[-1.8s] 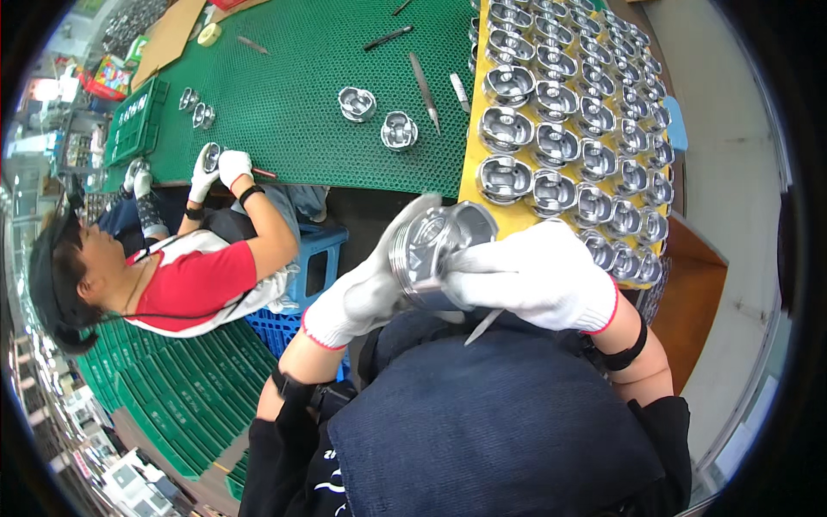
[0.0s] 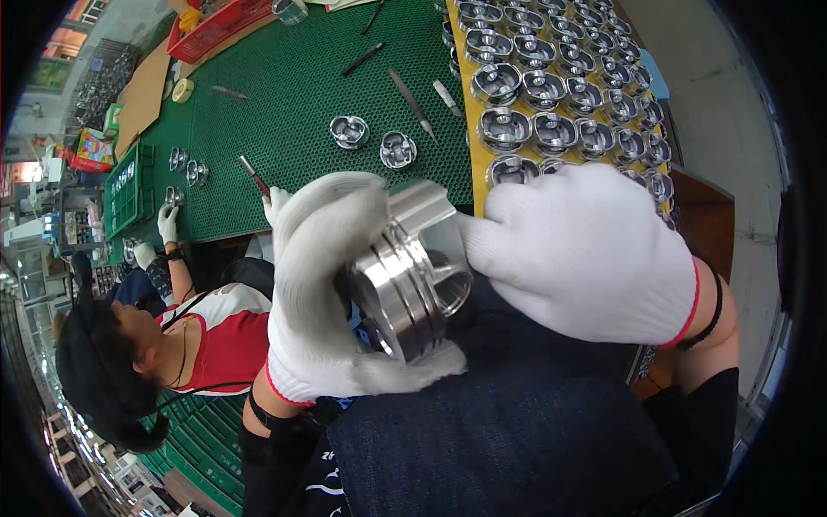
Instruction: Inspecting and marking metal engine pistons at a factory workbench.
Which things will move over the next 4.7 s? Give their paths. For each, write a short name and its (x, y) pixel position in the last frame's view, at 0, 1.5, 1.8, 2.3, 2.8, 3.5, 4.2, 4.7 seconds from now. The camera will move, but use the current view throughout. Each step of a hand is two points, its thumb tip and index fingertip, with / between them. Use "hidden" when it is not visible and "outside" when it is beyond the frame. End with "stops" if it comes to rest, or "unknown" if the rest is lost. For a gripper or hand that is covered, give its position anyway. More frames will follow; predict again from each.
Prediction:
metal engine piston: (408, 271) (327, 163) (303, 162) (229, 202) stops
left hand: (443, 371)/(354, 184) (300, 182)/(303, 179) (314, 170)/(306, 167) (187, 250)/(179, 201) (236, 415)/(224, 401) (285, 199)/(278, 183) (128, 427)/(68, 391) (108, 326)/(54, 193)
right hand: (501, 248)/(469, 233) (539, 262)/(526, 243) (547, 248)/(538, 227) (528, 253)/(515, 243) (511, 356)/(494, 318) outside/(544, 504) (565, 234)/(543, 213) (572, 253)/(573, 230)

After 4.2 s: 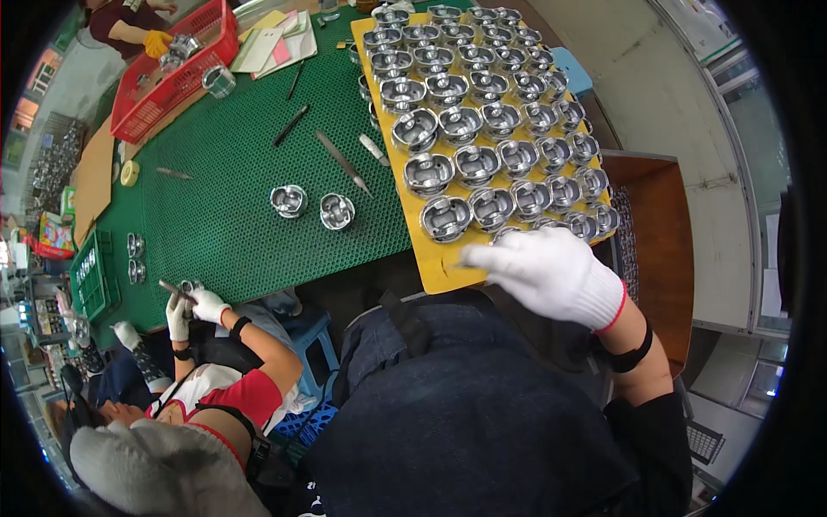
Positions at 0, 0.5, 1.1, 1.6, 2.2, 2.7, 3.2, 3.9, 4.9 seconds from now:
metal engine piston: (509, 237) (512, 247) (492, 250) (355, 307) (273, 331) (279, 333) (321, 358) (325, 358) (298, 288)
slim metal scraper tool: hidden hidden (527, 232) (493, 247) (467, 259) (467, 258) hidden hidden hidden
left hand: outside/(95, 495) (121, 447)/(46, 347) (191, 378)/(133, 247) (259, 297)/(352, 240) (234, 328)/(336, 300) (223, 324)/(328, 288) (315, 407)/(303, 282) (428, 409)/(272, 381) (298, 303)/(278, 261)
right hand: (501, 271)/(476, 258) (520, 275)/(516, 254) (506, 258)/(498, 242) (450, 297)/(410, 268) (480, 264)/(468, 253) (483, 262)/(468, 252) (496, 277)/(448, 256) (437, 307)/(389, 292) (445, 247)/(425, 220)

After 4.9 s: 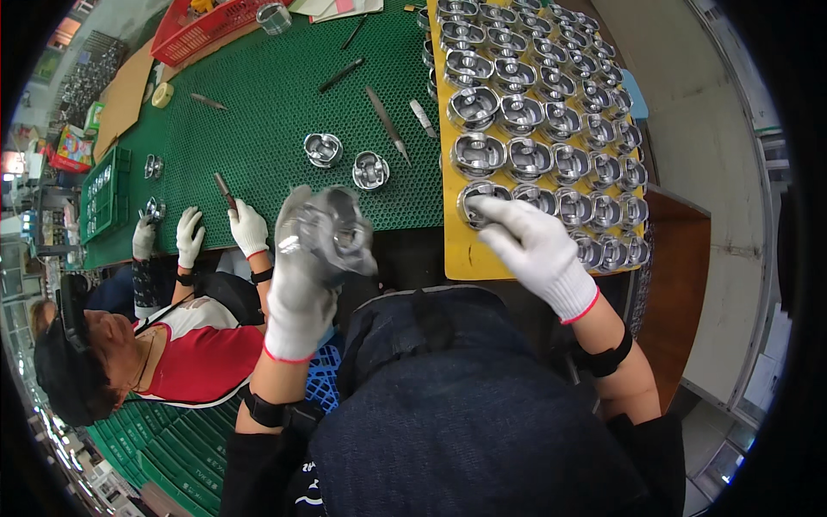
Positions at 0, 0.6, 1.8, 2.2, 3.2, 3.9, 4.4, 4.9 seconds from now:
metal engine piston: (331, 233) (307, 184) (197, 220) (197, 220) (197, 220) (197, 220) (197, 220) hidden
metal engine piston: (482, 203) (486, 242) (356, 308) (393, 315) (389, 279) (281, 188) (299, 187) (299, 187)
metal engine piston: (585, 251) (585, 251) (585, 251) (585, 251) (585, 251) (585, 251) (585, 251) (563, 298)
slim metal scraper tool: hidden (513, 251) hidden hidden hidden (496, 303) (564, 271) (569, 263)
left hand: (326, 249)/(312, 201) (296, 191)/(299, 181) (378, 396)/(334, 213) (423, 402)/(369, 224) (429, 342)/(375, 209) (269, 185)/(274, 180) (311, 228)/(304, 217) (582, 341)/(544, 253)
right hand: (489, 232)/(475, 199) (505, 261)/(504, 242) (535, 292)/(481, 267) (488, 294)/(445, 269) (472, 284)/(451, 255) (508, 325)/(507, 304) (560, 279)/(569, 261) (605, 338)/(596, 324)

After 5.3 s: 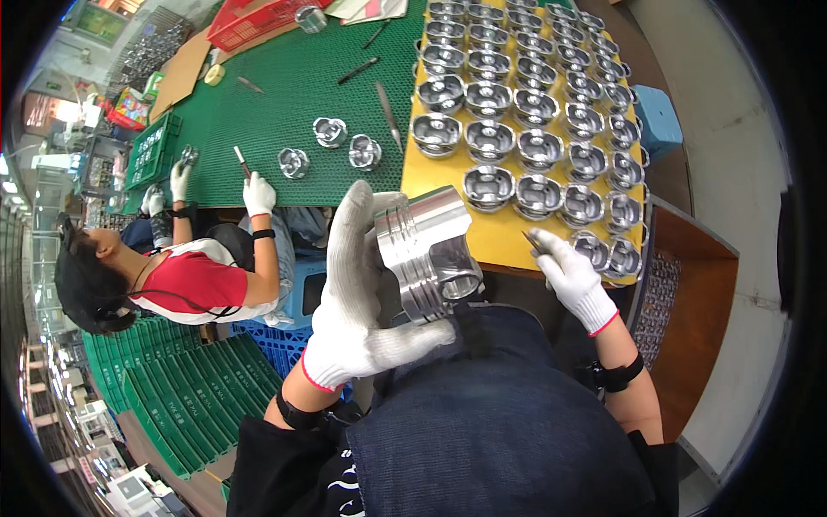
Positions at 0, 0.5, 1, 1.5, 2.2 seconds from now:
metal engine piston: (428, 253) (302, 257) (291, 256) (355, 282) (379, 297)
slim metal scraper tool: (534, 243) (532, 241) (533, 240) (574, 237) hidden
left hand: (446, 345)/(360, 184) (226, 247)/(324, 169) (251, 236)/(319, 204) (282, 312)/(347, 212) (394, 388)/(325, 246)
right hand: (543, 260)/(538, 232) (538, 255)/(535, 242) (539, 254)/(536, 241) (562, 270)/(533, 236) (469, 307)/(435, 283)

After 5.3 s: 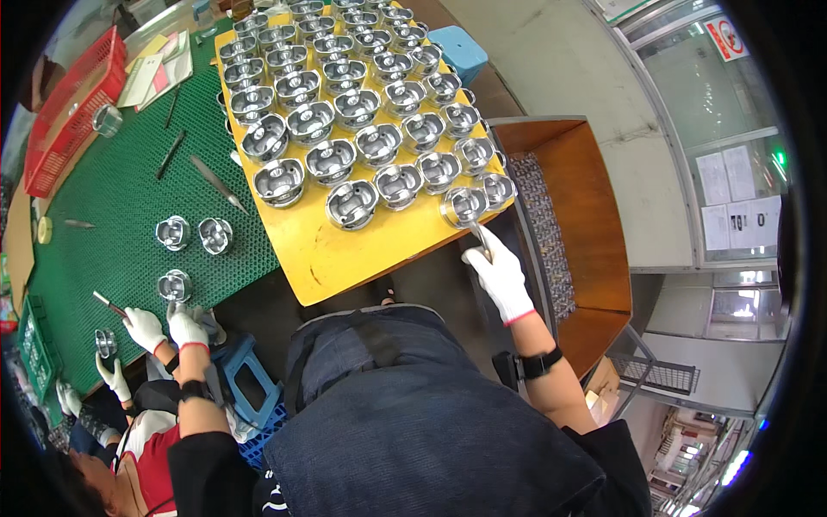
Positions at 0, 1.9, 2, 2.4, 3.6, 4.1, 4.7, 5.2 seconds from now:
metal engine piston: (464, 207) (359, 363) (364, 370) (299, 372) (197, 308) (164, 284) (133, 323) (103, 370)
slim metal scraper tool: (482, 240) (406, 306) (398, 307) (427, 250) hidden hidden hidden hidden
left hand: (180, 302)/(172, 297) (419, 439)/(302, 305) (426, 431)/(304, 325) (199, 439)/(228, 321) (184, 323)/(191, 311) (163, 285)/(164, 277) (173, 280)/(157, 267) (339, 230)/(331, 214)
right hand: (468, 252)/(474, 229) (432, 311)/(396, 311) (437, 318)/(407, 315) (467, 269)/(408, 244) (483, 189)/(472, 177) (585, 244)/(580, 223) (594, 216)/(586, 189) (631, 205)/(623, 178)

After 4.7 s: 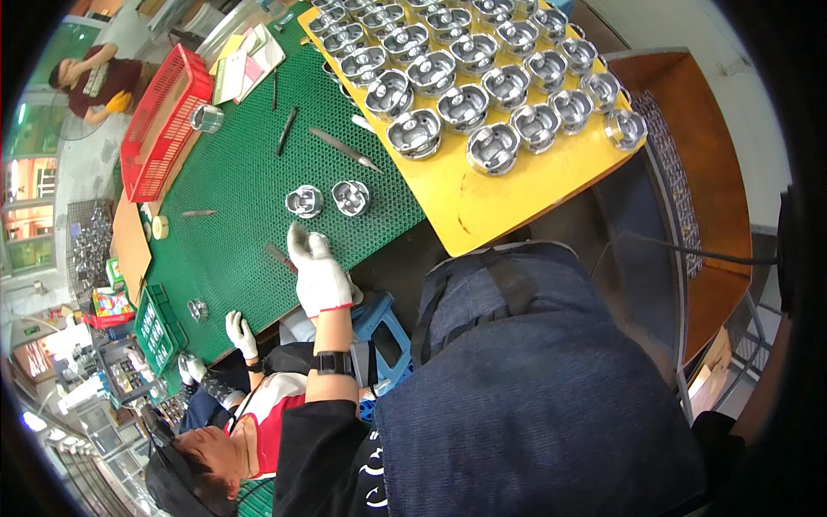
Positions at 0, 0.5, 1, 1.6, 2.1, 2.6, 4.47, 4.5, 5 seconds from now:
metal engine piston: (269, 284) (233, 329) (233, 329) (233, 329) (233, 329) (233, 329) hidden hidden hidden
metal engine piston: (492, 149) (488, 150) (498, 220) (446, 384) (423, 412) (481, 373) (316, 256) (311, 250) (310, 250)
slim metal scraper tool: hidden hidden (698, 101) (577, 232) (543, 241) hidden (561, 223) (563, 225) (625, 146)
left hand: (315, 239)/(297, 228) (487, 179)/(478, 163) (406, 225)/(493, 181) (437, 462)/(372, 304) (401, 480)/(363, 340) (553, 417)/(396, 312) (306, 251)/(307, 245) (305, 246)/(303, 243) (309, 265)/(303, 262)
right hand: (727, 160)/(716, 131) (754, 153)/(743, 123) (702, 114)/(677, 91) (594, 237)/(576, 234) (568, 246)/(541, 244) (537, 290)/(498, 296) (576, 231)/(561, 215) (578, 236)/(566, 220) (617, 157)/(620, 143)

